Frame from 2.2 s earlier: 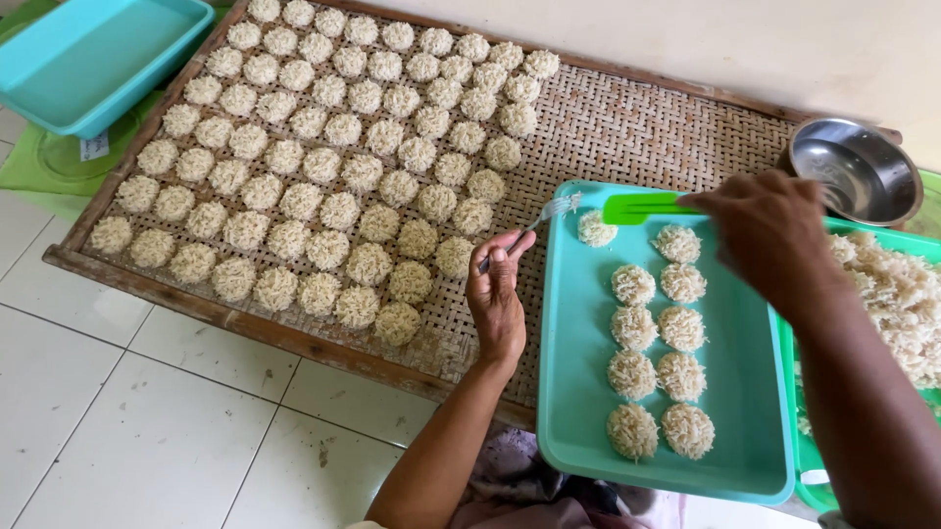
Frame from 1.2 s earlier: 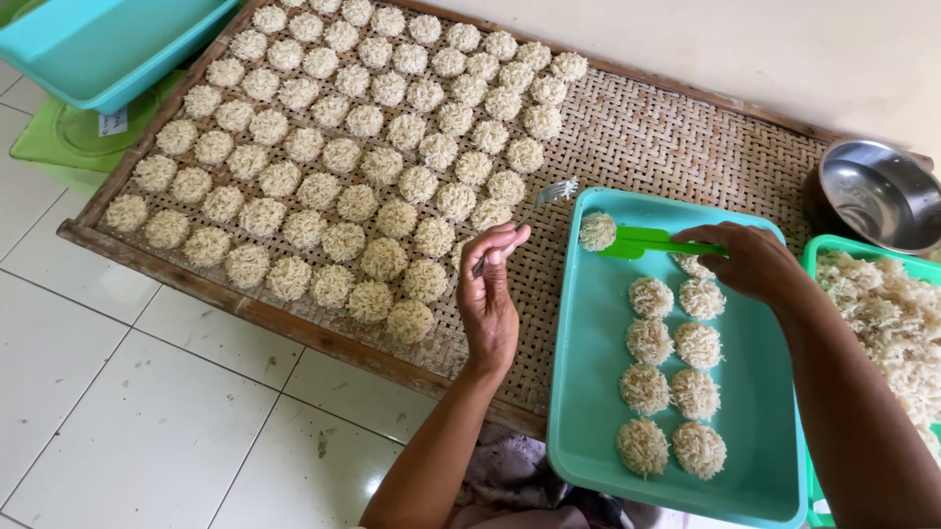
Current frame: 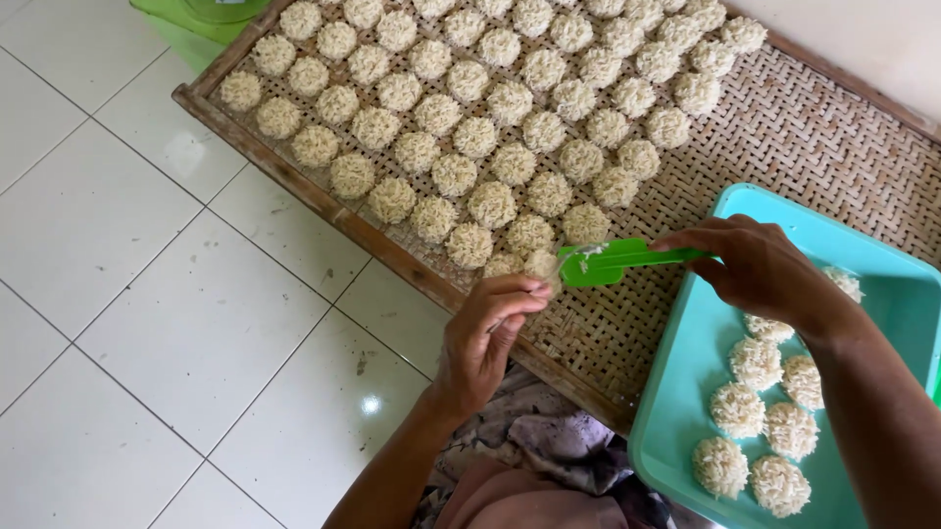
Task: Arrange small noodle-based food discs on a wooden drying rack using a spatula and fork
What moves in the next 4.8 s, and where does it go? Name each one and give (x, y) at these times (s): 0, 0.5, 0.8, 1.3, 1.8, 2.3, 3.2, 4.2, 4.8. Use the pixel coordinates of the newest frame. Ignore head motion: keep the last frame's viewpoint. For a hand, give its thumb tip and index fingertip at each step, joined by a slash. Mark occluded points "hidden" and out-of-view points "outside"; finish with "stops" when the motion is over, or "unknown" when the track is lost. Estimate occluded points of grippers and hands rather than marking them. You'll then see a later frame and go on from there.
green plastic spatula: (635, 259) (626, 264) (601, 285) (596, 289) (669, 297) (646, 312) (631, 289) (618, 268) (633, 260)
small metal fork: (547, 276) (426, 270) (466, 327) (485, 331) (537, 325) (488, 325) (514, 326) (507, 308) (527, 303)
round noodle disc: (543, 270) (548, 279) (548, 279) (548, 279) (577, 275) (581, 281) stops
left hand: (527, 315)/(539, 302) (384, 318)/(402, 297) (433, 363)/(452, 345) (471, 364)/(482, 344) (522, 366)/(532, 348) (460, 367)/(475, 350) (495, 363)/(510, 344) (481, 352)/(495, 330) (516, 340)/(525, 322)
right hand: (688, 264)/(654, 246) (712, 301)/(667, 266) (652, 335)/(627, 284) (643, 314)/(613, 289) (717, 332)/(692, 299) (721, 362)/(691, 306) (722, 333)/(666, 296) (691, 289)/(645, 270) (717, 291)/(668, 259)

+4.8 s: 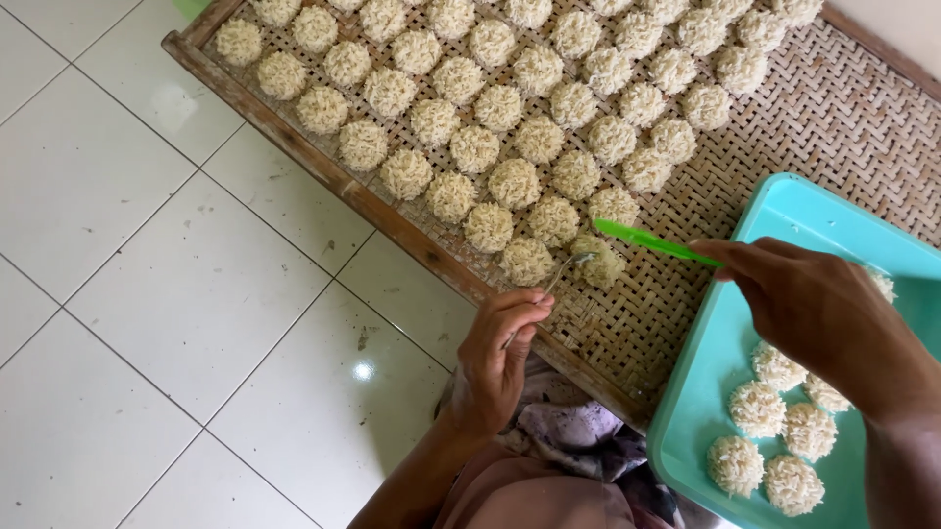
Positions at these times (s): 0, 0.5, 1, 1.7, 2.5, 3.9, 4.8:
green plastic spatula: (659, 244) (666, 276) (669, 285) (638, 294) (666, 266) (657, 197) (637, 197)
small metal fork: (548, 288) (551, 284) (558, 284) (536, 270) (549, 284) (482, 285) (483, 272)
left hand: (535, 327)/(545, 308) (540, 325)/(549, 307) (557, 315)/(560, 296) (516, 317)/(526, 296) (535, 321)/(541, 304) (468, 323)/(481, 305) (464, 309)/(477, 296)
right hand: (746, 282)/(698, 245) (735, 314)/(695, 271) (729, 328)/(707, 287) (689, 331)/(669, 293) (725, 307)/(704, 268) (744, 178)/(687, 179) (748, 192)/(649, 197)

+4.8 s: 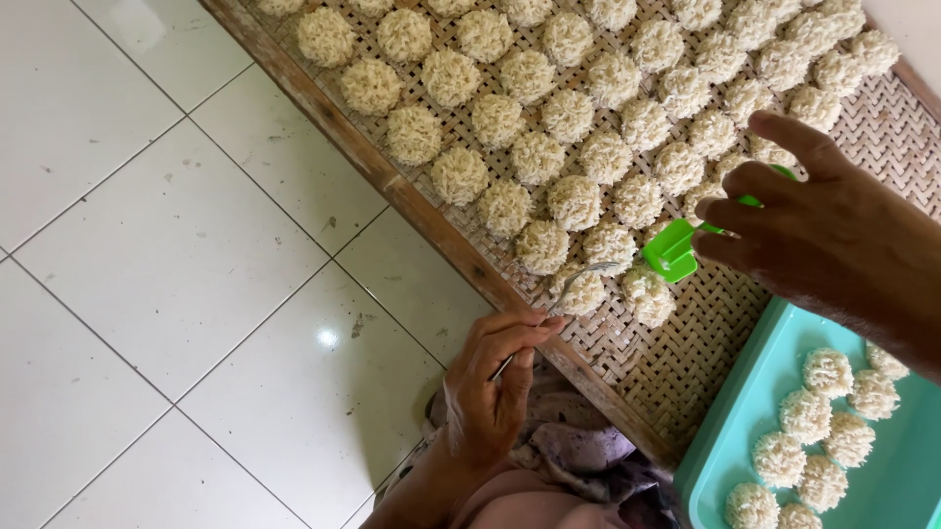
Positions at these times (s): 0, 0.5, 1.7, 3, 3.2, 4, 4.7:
green plastic spatula: (701, 235) (692, 241) (699, 267) (717, 278) (712, 287) (743, 300) (719, 323)
small metal fork: (554, 309) (556, 304) (567, 311) (561, 322) (562, 323) (600, 337) (630, 331)
left hand: (529, 350)/(542, 333) (533, 346)/(546, 332) (543, 356)/(550, 342) (536, 366)/(546, 351) (535, 366)/(547, 349) (583, 371)/(594, 353) (616, 368)/(630, 352)
right hand: (824, 256)/(719, 241) (826, 256)/(703, 237) (807, 271)/(732, 263) (801, 303)/(748, 276) (798, 312)/(738, 280) (829, 347)/(781, 307) (793, 378)/(752, 337)

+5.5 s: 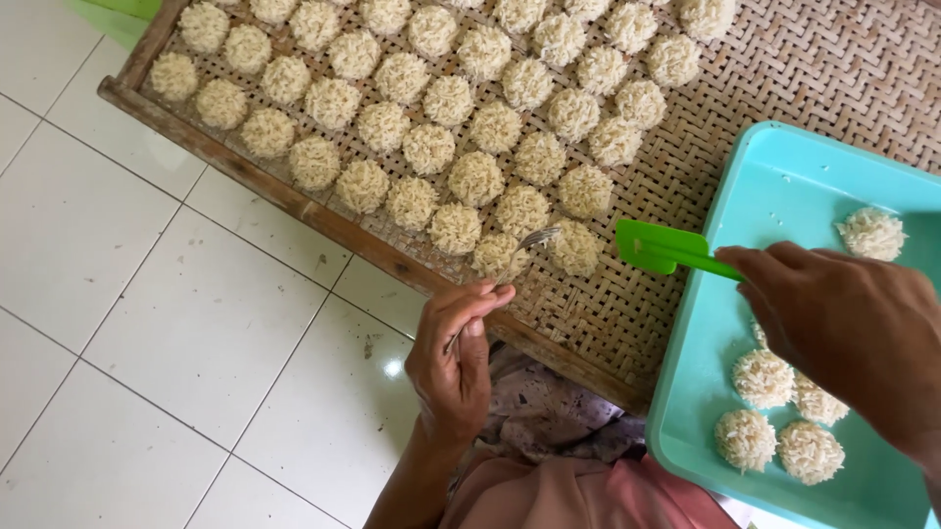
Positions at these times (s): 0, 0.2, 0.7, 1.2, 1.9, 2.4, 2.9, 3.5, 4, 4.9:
green plastic spatula: (691, 256) (670, 257) (640, 245) (630, 237) (656, 283) (647, 286) (651, 260) (639, 255) stops
small metal fork: (500, 275) (497, 269) (488, 267) (484, 269) (520, 254) (524, 253) (526, 256) (491, 257) stops
left hand: (480, 318)/(488, 299) (475, 315)/(485, 294) (464, 312)/(472, 293) (463, 316)/(471, 297) (516, 291)/(522, 272) (519, 295)/(524, 274) (520, 296)/(524, 276) (466, 297)/(474, 278) (465, 300)/(473, 281) (460, 303)/(470, 285)
right hand: (757, 292)/(737, 248) (720, 283)/(707, 255) (724, 271)/(690, 243) (716, 258)/(665, 227) (749, 298)/(690, 273) (738, 300)/(685, 272) (738, 282)/(697, 258) (735, 282)/(681, 244) (719, 267)/(677, 234) (718, 270)/(676, 250)

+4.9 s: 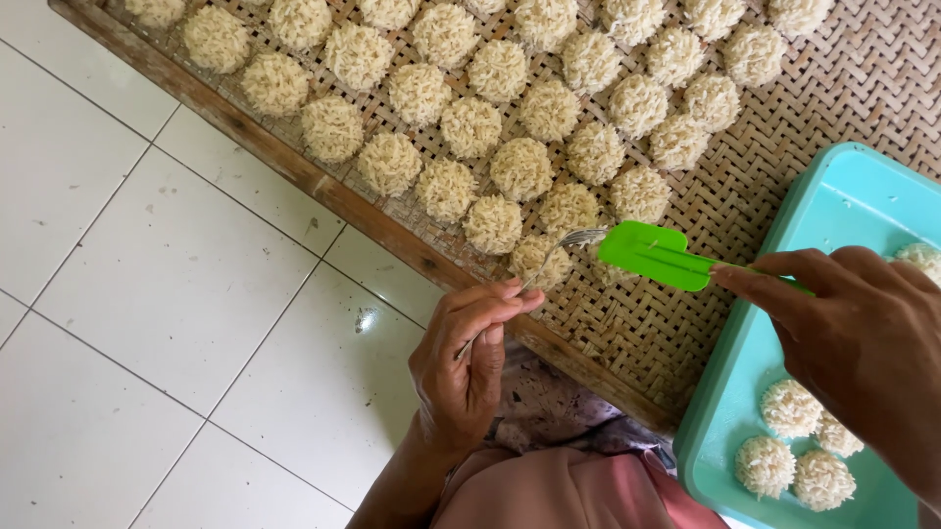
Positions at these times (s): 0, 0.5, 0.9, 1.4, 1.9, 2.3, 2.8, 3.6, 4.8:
green plastic spatula: (688, 264) (723, 273) (740, 271) (710, 279) (692, 282) (675, 298) (695, 263) outside (937, 336)
small metal fork: (532, 279) (538, 287) (539, 286) (542, 290) (527, 287) (525, 288) (525, 288) (698, 357) (859, 331)
round noodle disc: hidden hidden hidden (847, 288) (847, 288) (847, 288) (847, 288) (847, 288) (905, 303)
left hand: (499, 326)/(512, 305) (513, 330)/(527, 311) (508, 332)/(522, 310) (513, 329)/(528, 312) (495, 331)/(507, 310) (495, 331)/(506, 310) (491, 337)/(503, 312) (643, 396)/(662, 383) (811, 350)/(834, 331)
right hand: (778, 301)/(733, 272) (813, 318)/(767, 282) (835, 302)/(797, 289) (790, 341)/(755, 299) (790, 335)/(740, 292) (776, 330)/(721, 313) (788, 309)/(739, 279) outside outside

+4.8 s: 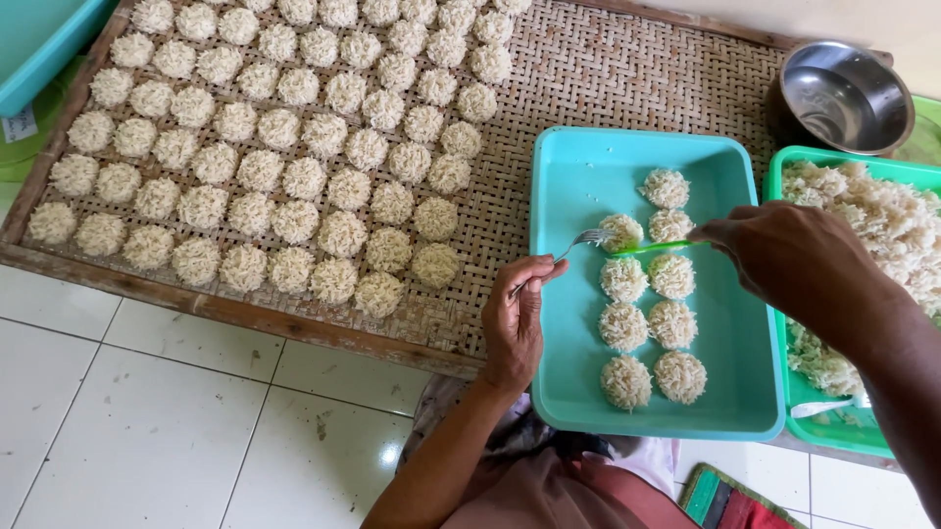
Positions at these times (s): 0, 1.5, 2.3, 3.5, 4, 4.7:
green plastic spatula: (662, 247) (667, 197) (649, 171) (638, 182) (683, 225) (631, 156)
small metal fork: (559, 259) (511, 256) (501, 251) (512, 230) (518, 247) (511, 248)
round noodle disc: (620, 234) (560, 172) (566, 167) (586, 204) (572, 254) (572, 254)
left hand: (538, 284)/(548, 266) (486, 292)/(494, 274) (476, 292)/(485, 273) (490, 271)/(496, 251) (493, 287)/(502, 268) (485, 293)/(495, 270)
right hand: (750, 265)/(694, 235) (739, 216)/(710, 192) (692, 179)/(672, 169) (688, 186)/(664, 178) (752, 223)/(707, 208) (674, 169)/(649, 150)

